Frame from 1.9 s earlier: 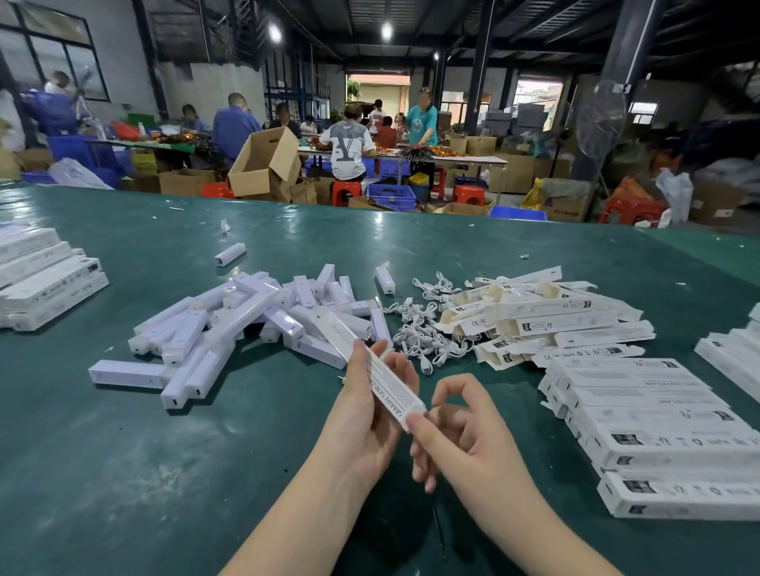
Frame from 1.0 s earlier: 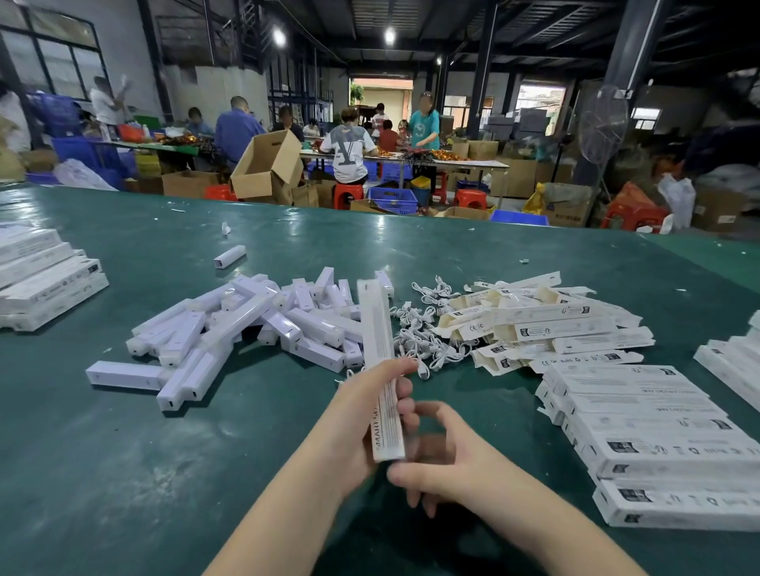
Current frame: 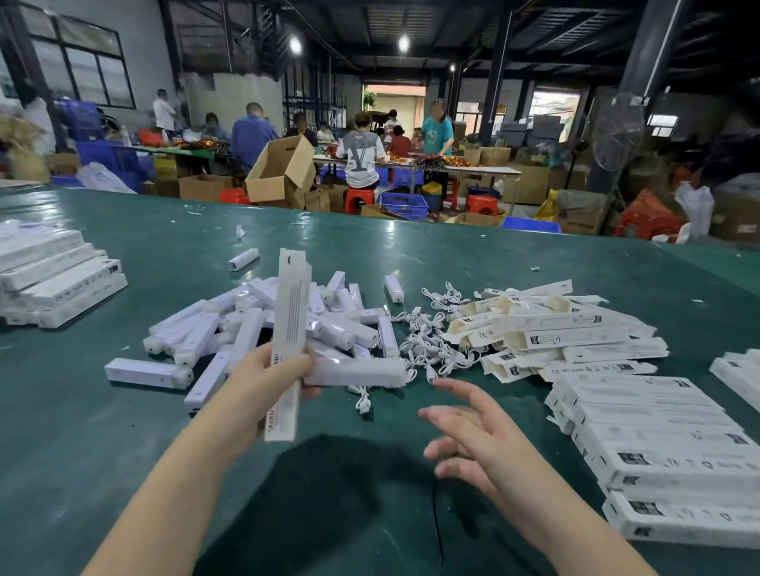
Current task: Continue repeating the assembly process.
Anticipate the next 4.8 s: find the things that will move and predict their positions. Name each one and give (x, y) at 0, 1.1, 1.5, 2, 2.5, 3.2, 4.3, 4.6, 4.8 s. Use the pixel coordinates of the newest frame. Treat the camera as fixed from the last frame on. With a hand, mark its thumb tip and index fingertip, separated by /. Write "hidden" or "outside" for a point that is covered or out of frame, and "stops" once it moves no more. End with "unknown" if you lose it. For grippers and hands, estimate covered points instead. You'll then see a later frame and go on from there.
white printed carton: (287, 344) (367, 392) (356, 385) (384, 406) (397, 415) (355, 366) (374, 399) (395, 390) (395, 400)
white LED light bar: (350, 372) (502, 364) (471, 394) (467, 408) hidden hidden hidden hidden hidden
coiled white USB cable: (361, 400) (361, 400) (361, 400) hidden hidden (397, 397) (414, 421) (470, 376) (472, 372)
left hand: (319, 366)/(319, 364) (362, 409)/(353, 398) (357, 404)/(334, 399) (374, 425)/(356, 419) (382, 425)/(396, 385) (375, 391)/(378, 391) (423, 428)/(410, 415) (381, 407)/(361, 405) (364, 417)/(355, 409)
right hand: (422, 418)/(424, 384) (488, 381)/(496, 353) (465, 414)/(463, 394) (437, 418)/(463, 367) (443, 399)/(434, 384) (449, 409)/(443, 384) (409, 446)/(419, 395) (474, 387)/(479, 359) (481, 385)/(485, 350)

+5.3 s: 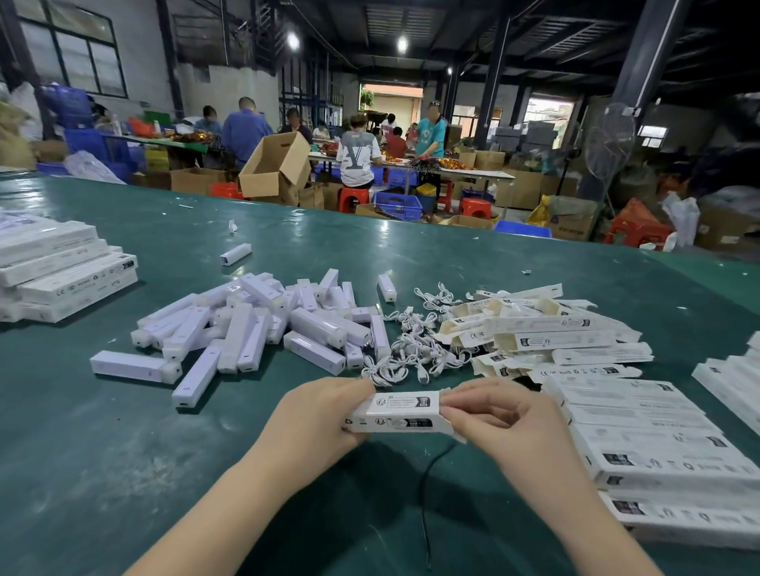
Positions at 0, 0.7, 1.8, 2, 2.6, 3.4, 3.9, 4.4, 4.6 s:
white printed carton: (386, 413) (383, 400) (396, 403) (393, 403) (391, 405) (387, 406) (437, 381) (471, 396) (526, 384)
left hand: (362, 422)/(357, 413) (366, 419)/(355, 410) (355, 448)/(358, 416) (356, 440)/(357, 411) (358, 441)/(362, 414) (349, 451)/(370, 411) (372, 400)/(388, 357) (407, 428)/(426, 379) (401, 419)/(425, 381)
right hand: (438, 418)/(438, 406) (438, 400)/(433, 385) (449, 391)/(440, 381) (449, 392)/(436, 364) (448, 395)/(432, 370) (402, 430)/(460, 353) (490, 376)/(497, 359) (432, 406)/(418, 387) (459, 385)/(440, 386)

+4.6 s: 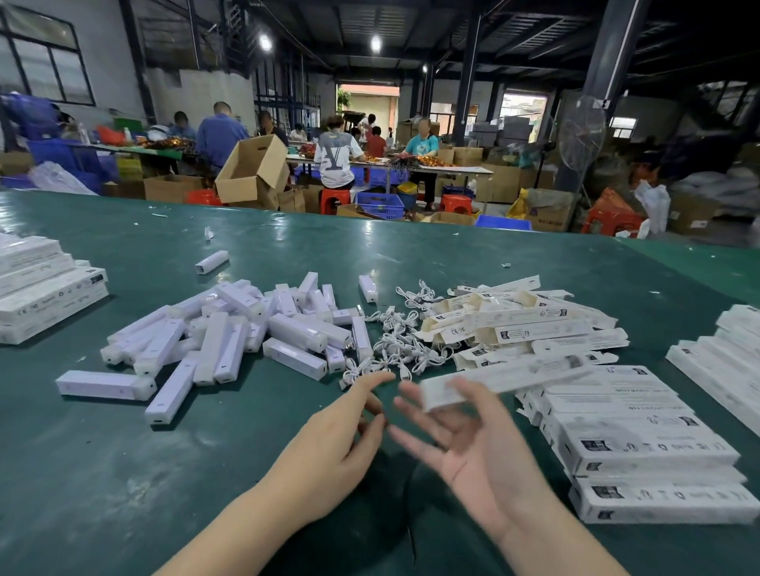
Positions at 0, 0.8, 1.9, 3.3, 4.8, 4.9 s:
white printed carton: (505, 378) (632, 403) stops
white printed carton: hidden hidden (498, 318) (309, 390) (315, 385) (322, 388)
white LED light bar: (172, 391) (159, 408) (256, 346) (251, 382) stops
left hand: (383, 421)/(405, 381) (244, 388)/(230, 360) (285, 383)/(295, 377) (316, 341)/(345, 368) (338, 353)/(357, 389) (347, 359)/(367, 397)
right hand: (438, 383)/(421, 386) (484, 375)/(457, 374) (488, 349)/(479, 349) (346, 429)/(358, 422) (346, 440)/(367, 428) (338, 455)/(373, 421)

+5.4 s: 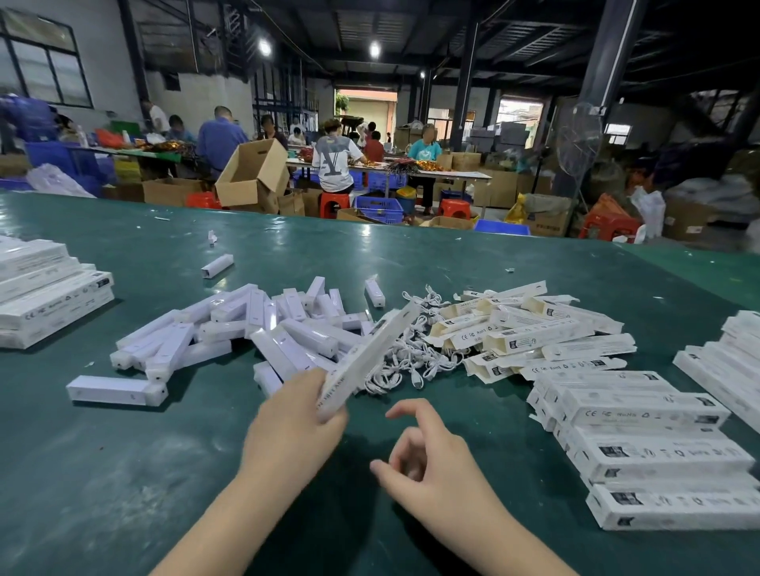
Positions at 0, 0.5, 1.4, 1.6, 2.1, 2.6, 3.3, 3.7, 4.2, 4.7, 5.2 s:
white printed carton: (362, 362) (272, 308) (373, 382) (368, 380) (355, 376) (367, 396) (367, 388) (369, 400) (303, 356) (322, 374) (343, 392)
white LED light bar: (270, 381) (290, 369) (512, 341) (495, 353) (487, 367) (468, 401) hidden hidden hidden hidden hidden
coiled white USB cable: hidden hidden hidden hidden hidden hidden hidden hidden (374, 379) (379, 376) (384, 390)
left hand: (342, 399)/(330, 403) (286, 365)/(286, 372) (351, 406)/(331, 396) (349, 405)/(326, 398) (326, 407)/(317, 389) (337, 428)/(340, 393) (332, 413)/(336, 392) (340, 421)/(340, 405) (337, 352)/(334, 355) (361, 366)/(355, 370) (392, 405)/(387, 403)
right hand: (368, 465)/(385, 423) (391, 434)/(394, 413) (540, 338)/(529, 344) (520, 345)/(513, 348) (504, 349)/(498, 359) (456, 386)/(453, 394) (436, 390)/(431, 390) (427, 412)/(400, 418) (417, 387)/(402, 368) (404, 394)/(391, 372) (392, 431)/(386, 365)

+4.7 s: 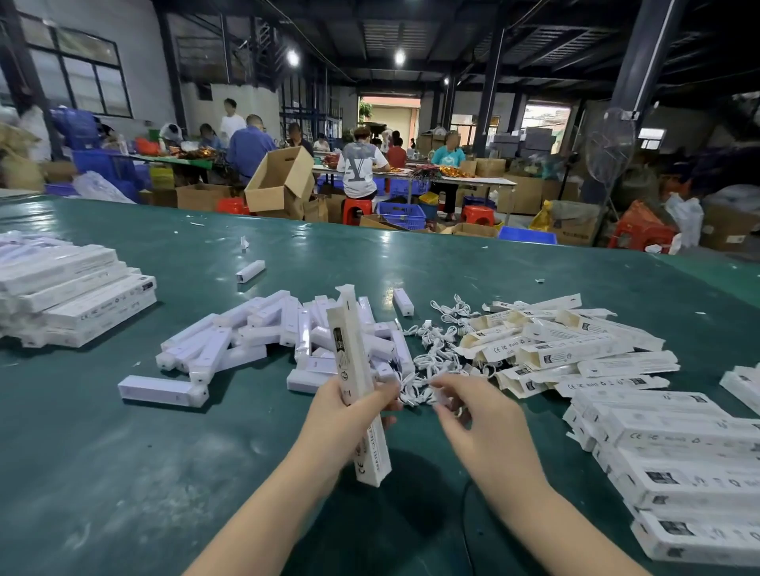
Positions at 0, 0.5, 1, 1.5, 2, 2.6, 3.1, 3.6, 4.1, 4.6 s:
white printed carton: (359, 386) (375, 404) (371, 391) (402, 414) (412, 427) (407, 416) (399, 408) (400, 414) (406, 422) (409, 423)
coiled white USB cable: (413, 390) (421, 405) (474, 402) (475, 412) hidden hidden hidden hidden hidden hidden
left hand: (398, 380)/(391, 383) (429, 420)/(425, 419) (427, 407)/(396, 413) (393, 430)/(378, 426) (387, 450)/(381, 434) (388, 443)/(384, 429) (393, 426)/(385, 405) (386, 431)/(381, 417) (380, 460)/(381, 433) (376, 459)/(383, 432)
right hand: (438, 408)/(425, 385) (429, 446)/(425, 381) (459, 419)/(472, 385) (462, 425)/(472, 394) (460, 412)/(473, 420) (456, 412)/(457, 398) (418, 435)/(436, 370) (417, 445)/(442, 368) (461, 409)/(448, 389) (465, 413)/(454, 382)

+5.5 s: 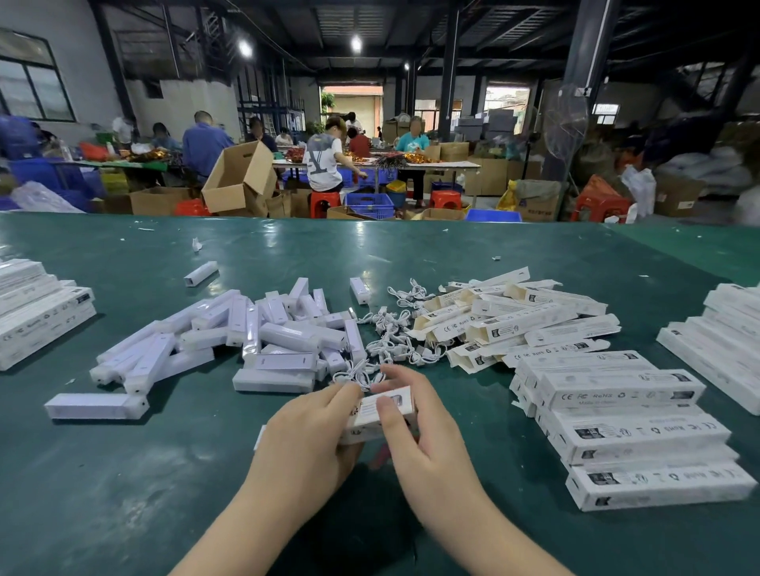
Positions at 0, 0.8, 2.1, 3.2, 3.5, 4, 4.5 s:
white printed carton: (366, 417) (500, 366) (619, 391) stops
white printed carton: hidden hidden (504, 347) (290, 376) (295, 378) (291, 368) (288, 375)
left hand: (355, 445)/(352, 420) (368, 420)/(384, 387) (340, 404)/(351, 407) (303, 351)/(325, 378) (313, 357)/(332, 378) (314, 359)/(335, 372) (296, 350)/(332, 365)
right hand: (378, 395)/(373, 363) (436, 359)/(420, 370) (441, 369)/(475, 355) (317, 462)/(326, 426) (321, 452)/(338, 437) (331, 440)/(328, 444) (322, 458)/(319, 439)

